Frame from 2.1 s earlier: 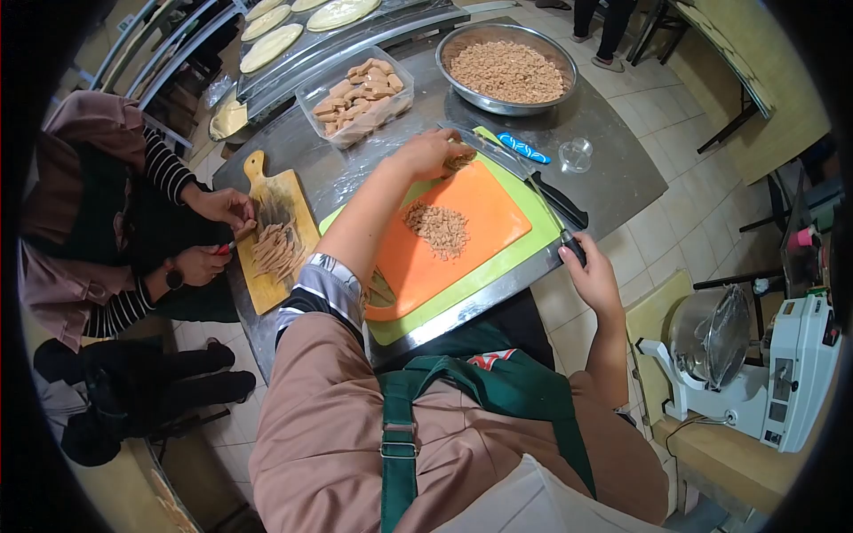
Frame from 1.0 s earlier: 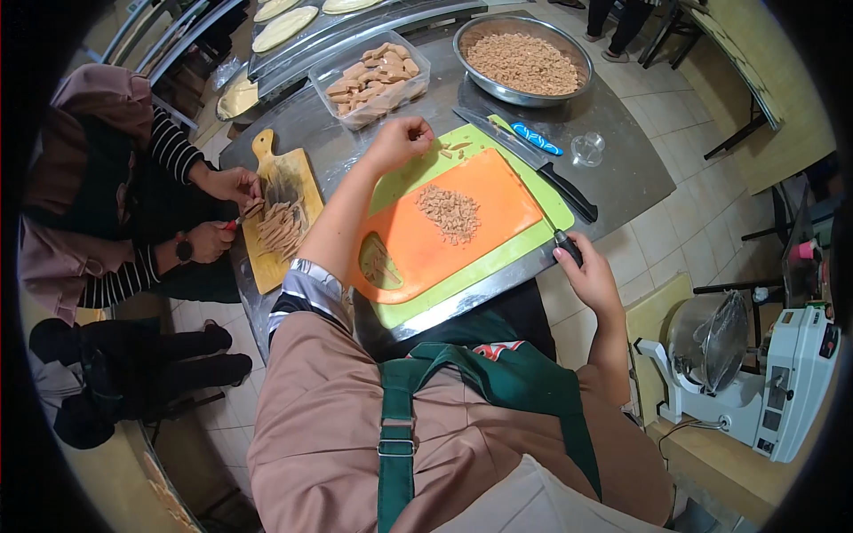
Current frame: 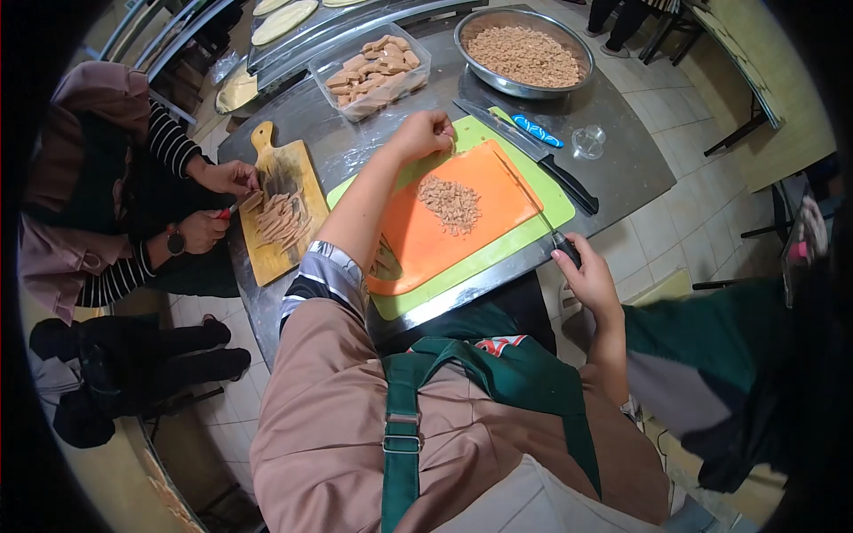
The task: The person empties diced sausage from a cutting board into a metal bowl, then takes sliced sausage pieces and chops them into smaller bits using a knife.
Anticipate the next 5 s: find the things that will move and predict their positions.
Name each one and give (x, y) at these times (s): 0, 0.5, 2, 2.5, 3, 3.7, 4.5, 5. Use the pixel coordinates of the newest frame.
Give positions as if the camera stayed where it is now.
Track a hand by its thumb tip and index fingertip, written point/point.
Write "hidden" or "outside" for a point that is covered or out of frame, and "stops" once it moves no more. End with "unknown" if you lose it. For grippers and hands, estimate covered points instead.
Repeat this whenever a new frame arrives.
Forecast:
long knife with black handle: (544, 217) (499, 232) (524, 221) (512, 224) (469, 248) (459, 264) (459, 256) (454, 262)
few thin sausage strips: (445, 139) (413, 204) (408, 226) stops
left hand: (446, 143)/(446, 137) (410, 201)/(408, 199) (451, 153)/(442, 151) (454, 162)/(449, 155) (405, 210)/(398, 203) (426, 235)/(414, 219) (421, 232)/(415, 219) (422, 231)/(415, 228)
right hand: (555, 252)/(562, 243) (527, 271)/(532, 259) (546, 267)/(550, 257) (537, 268)/(540, 257) (499, 290)/(503, 279) (484, 299)/(491, 281) (484, 293)/(490, 277) (481, 300)/(487, 282)

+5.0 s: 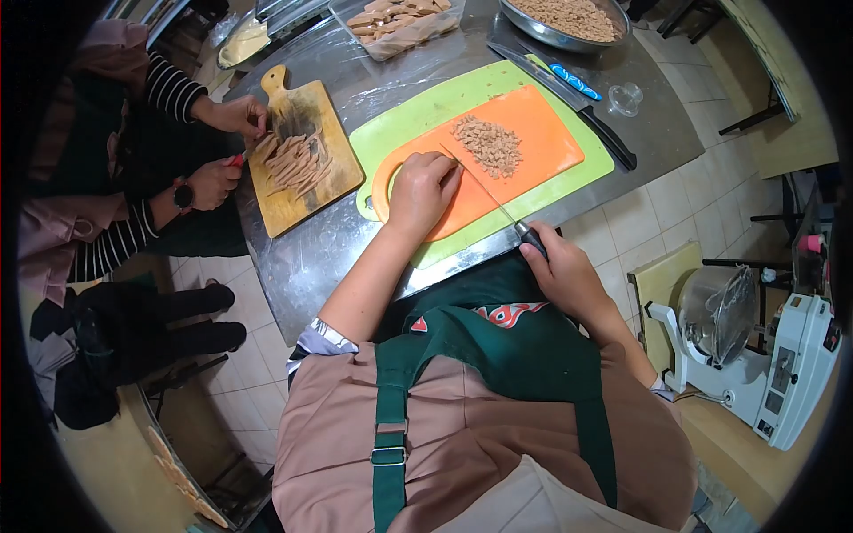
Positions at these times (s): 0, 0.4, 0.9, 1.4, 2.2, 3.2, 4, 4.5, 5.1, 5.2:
left hand: (460, 172)/(453, 169) (460, 173)/(453, 170) (458, 176)/(452, 174) (455, 175)/(449, 174) (455, 179)/(450, 176) (446, 178)/(439, 177) (447, 178)/(442, 178) (436, 184)/(426, 175) (445, 182)/(439, 179) (445, 181)/(439, 178)
right hand: (527, 247)/(532, 229) (515, 242)/(528, 238) (530, 256)/(544, 249) (530, 256)/(544, 248) (518, 247)/(532, 240) (525, 251)/(538, 242) (533, 251)/(543, 246) (534, 245)/(544, 238) (527, 252)/(540, 243) (523, 252)/(537, 243)

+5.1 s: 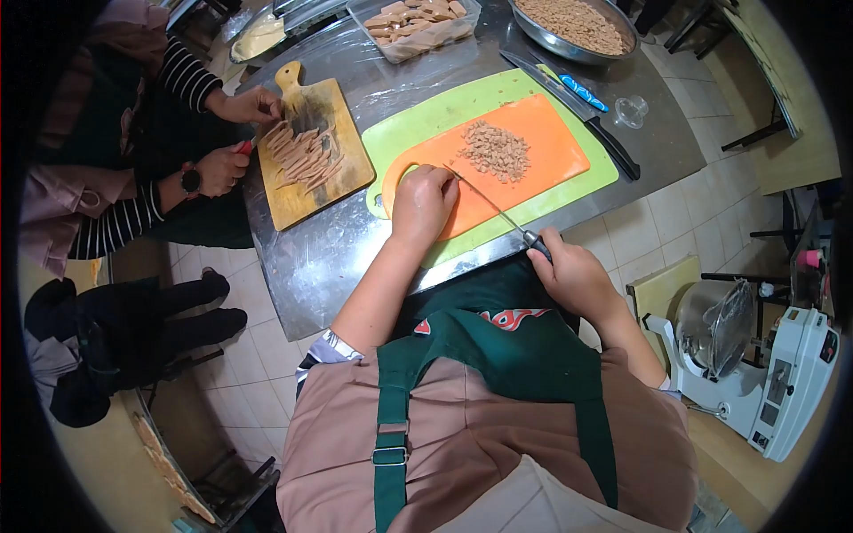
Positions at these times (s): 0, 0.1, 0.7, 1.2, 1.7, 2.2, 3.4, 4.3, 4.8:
long knife with black handle: (501, 213) (500, 212) (504, 223) (511, 198) (507, 207) (517, 212) (502, 207) (499, 215) (524, 173)
left hand: (455, 183)/(449, 181) (455, 183)/(449, 180) (455, 183)/(447, 184) (459, 179)/(454, 180) (462, 183)/(458, 177) (460, 182)/(456, 178) (453, 185)/(447, 186) (399, 166)/(405, 153) (359, 200)/(354, 193)
right hand: (533, 255)/(546, 247) (529, 254)/(543, 247) (533, 263)/(548, 256) (537, 238)/(546, 233) (536, 249)/(547, 241) (544, 255)/(557, 248) (530, 246)/(539, 240) (533, 250)/(538, 244) (548, 217)/(556, 213)

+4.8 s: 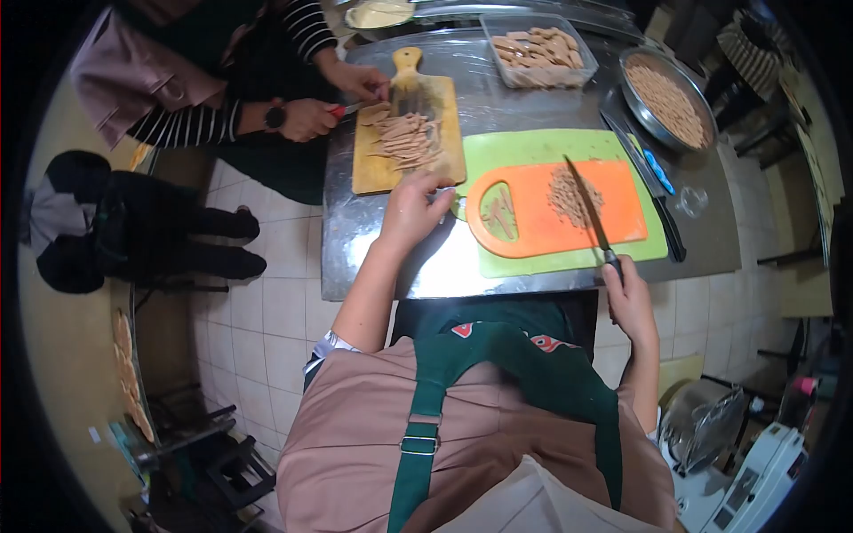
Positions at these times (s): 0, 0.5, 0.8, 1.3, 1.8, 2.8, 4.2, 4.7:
long knife with black handle: (596, 224) (600, 214) (601, 220) (593, 222) (591, 227) (595, 227) (561, 237) (584, 230)
heap of sausage strips: (407, 140) (412, 135) (419, 136) (426, 140) (479, 152) (474, 161) (493, 157) hidden
left hand: (449, 194)/(445, 186) (433, 156)/(417, 114) (436, 153)/(420, 116) (437, 145)/(432, 130) (487, 155)/(485, 142) (401, 173)/(406, 156) (499, 155)/(502, 143) (523, 154)/(525, 141)
right hand: (605, 268)/(610, 268) (614, 264)/(615, 268) (611, 267)/(615, 268) (605, 271)/(610, 269) (603, 275)/(609, 271) (605, 273)/(611, 271) (579, 280)/(586, 277) (596, 269)/(602, 272)

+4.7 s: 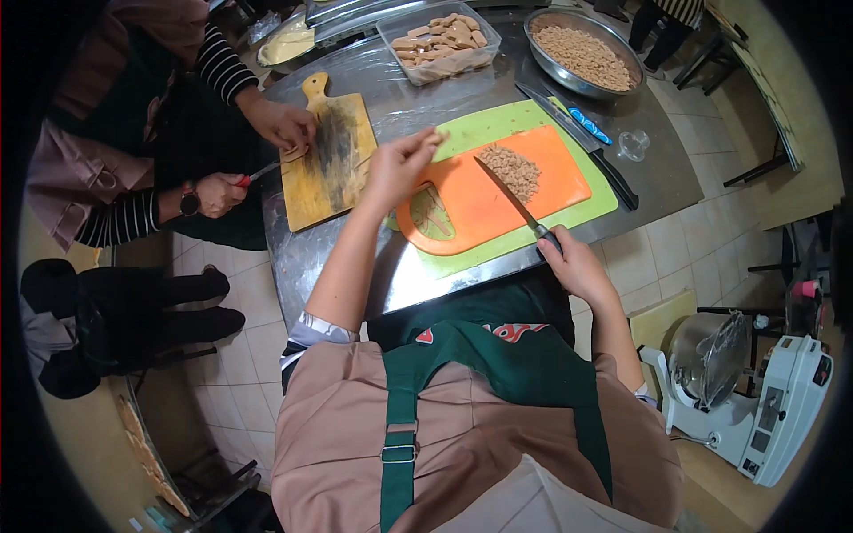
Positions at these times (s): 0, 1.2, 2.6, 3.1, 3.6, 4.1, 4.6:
long knife with black handle: (520, 207) (509, 217) (520, 236) (509, 228) (501, 217) (506, 225) (505, 224)
small bundle of sausage strips: (435, 137) (482, 185) (481, 188) stops
left hand: (435, 150)/(435, 136) (486, 195)/(482, 185) (482, 197)/(475, 194) (480, 200)/(477, 193) (478, 201)/(474, 198) stops
right hand: (541, 243)/(551, 243) (525, 258)/(540, 254) (537, 273)/(550, 270) (528, 269)/(542, 264) (521, 259)/(534, 256) stops

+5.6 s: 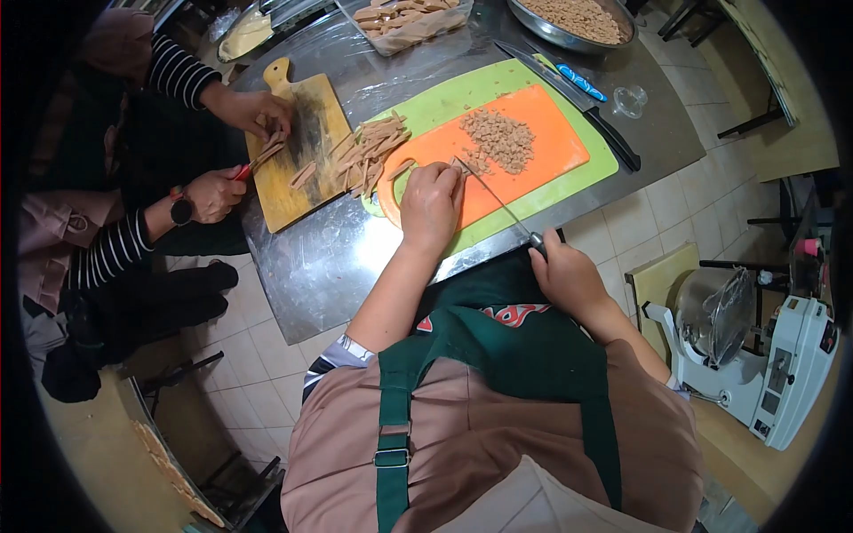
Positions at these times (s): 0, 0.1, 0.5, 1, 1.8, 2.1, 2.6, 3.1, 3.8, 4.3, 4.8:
long knife with black handle: (505, 208) (509, 210) (485, 195) (508, 212) (505, 219) (478, 194) (501, 210) (487, 208) (498, 206) (510, 210) (507, 212)
right hand: (531, 252)/(545, 245) (535, 254)/(549, 246) (515, 241)/(530, 233) (534, 256)/(549, 249) (534, 260)/(549, 250) (510, 241)/(523, 234) (533, 258)/(547, 249) (516, 252)/(530, 243) (524, 248)/(540, 239) (534, 254)/(550, 246) (536, 255)/(552, 248)

